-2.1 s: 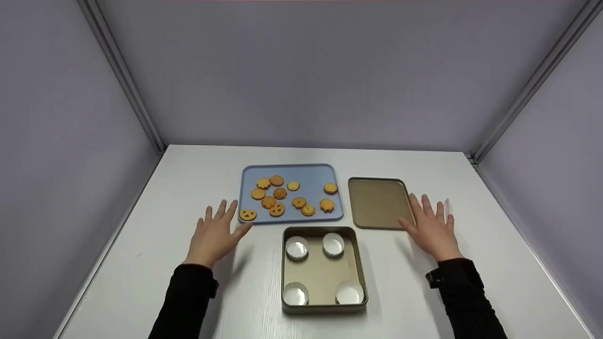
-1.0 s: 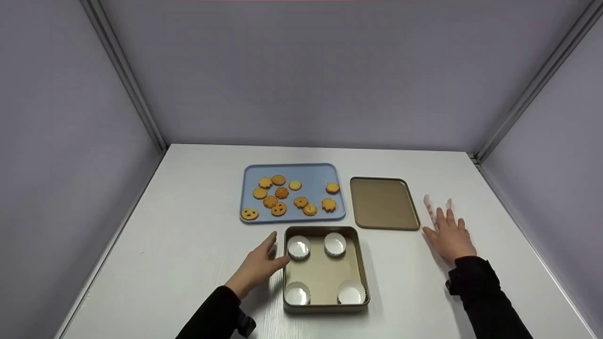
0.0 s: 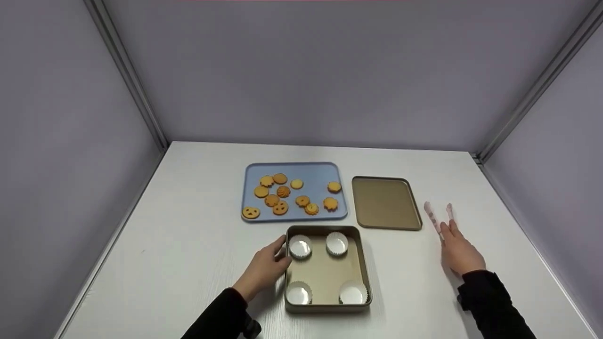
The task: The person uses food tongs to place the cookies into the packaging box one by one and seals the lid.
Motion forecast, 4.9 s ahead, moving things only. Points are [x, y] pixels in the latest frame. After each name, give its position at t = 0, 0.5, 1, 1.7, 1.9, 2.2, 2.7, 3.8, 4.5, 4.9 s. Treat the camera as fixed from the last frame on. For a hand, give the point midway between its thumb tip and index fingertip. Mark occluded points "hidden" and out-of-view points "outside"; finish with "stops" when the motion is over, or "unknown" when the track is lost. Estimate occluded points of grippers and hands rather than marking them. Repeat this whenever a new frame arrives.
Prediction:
pink food tongs: [443, 221] [443, 223] [442, 223] [419, 193] [397, 190] [364, 198] [348, 208] [350, 204] [359, 218] [363, 237]
flower-shaped cookie: [331, 203] [331, 203] [331, 203] [331, 203] [331, 203] [331, 203] [331, 203] [334, 197] [338, 211] [340, 235]
right hand: [443, 233] [443, 221] [443, 224] [418, 192] [395, 189] [365, 198] [348, 215] [351, 210] [360, 219] [362, 239]

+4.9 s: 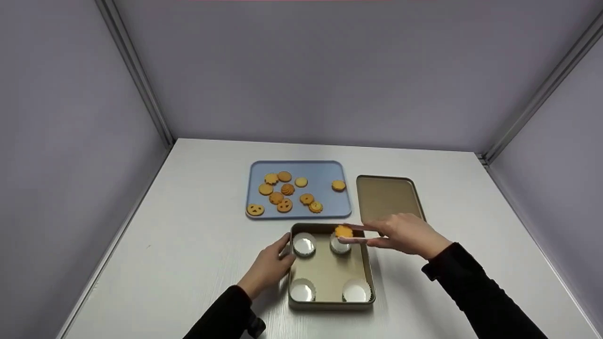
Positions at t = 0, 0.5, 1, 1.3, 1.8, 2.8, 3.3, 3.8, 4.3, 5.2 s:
pink food tongs: [367, 234] [363, 240] [361, 241] [364, 238] [358, 226] [336, 209] [332, 209] [338, 209] [345, 207] [343, 217]
flower-shaped cookie: [344, 233] [342, 239] [339, 241] stops
swirl cookie: [316, 207] [316, 207] [316, 207] [316, 207] [316, 207] [316, 207] [316, 207] [322, 207] [328, 204] [320, 215]
round cookie with center hole: [306, 199] [306, 199] [306, 199] [306, 199] [306, 199] [306, 199] [306, 199] [312, 200] [318, 203] [323, 209]
right hand: [366, 238] [366, 245] [363, 245] [364, 243] [356, 228] [333, 210] [329, 212] [338, 212] [348, 211] [344, 219]

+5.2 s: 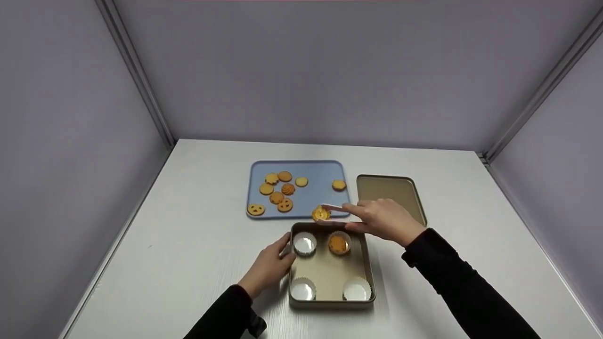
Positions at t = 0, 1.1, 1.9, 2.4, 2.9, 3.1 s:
pink food tongs: [343, 217] [325, 239] [324, 238] [327, 236] [334, 210] [340, 207]
swirl cookie: [320, 215] [304, 242] stops
right hand: [344, 219] [327, 243] [325, 241] [328, 240] [335, 216] [339, 212]

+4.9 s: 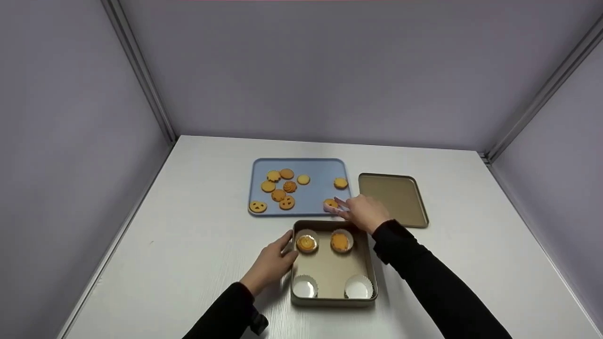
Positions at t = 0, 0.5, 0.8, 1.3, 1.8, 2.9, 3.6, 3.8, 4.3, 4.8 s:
pink food tongs: [345, 209] [350, 204] [353, 206] [366, 216] [383, 240] [379, 279] [369, 279] [365, 275] [366, 270] [371, 262]
round cookie with center hole: [331, 204] [334, 199] [336, 199] [345, 211] [357, 239] [359, 283] [353, 282] [351, 277] stops
white paper cup liner: [359, 287] [359, 287] [359, 287] [359, 287] [359, 287] [359, 287] [355, 282] [353, 278] [350, 274] [349, 274]
right hand: [342, 214] [351, 212] [355, 212] [367, 220] [384, 245] [364, 287] [376, 281] [373, 278] [372, 275] [373, 267]

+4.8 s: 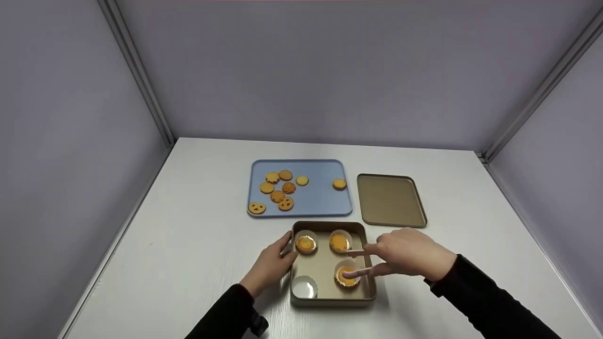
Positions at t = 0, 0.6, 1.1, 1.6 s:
pink food tongs: [369, 262] [369, 235] [366, 202] [366, 189]
right hand: [372, 267] [371, 239] [365, 204] [364, 192]

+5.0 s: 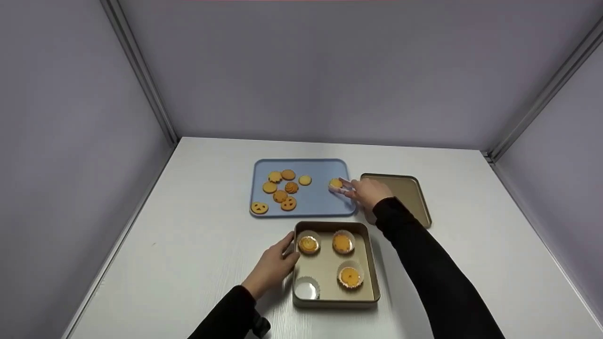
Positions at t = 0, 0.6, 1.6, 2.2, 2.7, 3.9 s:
pink food tongs: [350, 189] [348, 190] [350, 195] [342, 209] [340, 236] [329, 275]
scalloped yellow cookie: [336, 184] [333, 186] [331, 190] [321, 205] [318, 237] [308, 280]
right hand: [351, 194] [349, 194] [352, 198] [344, 212] [342, 236] [332, 274]

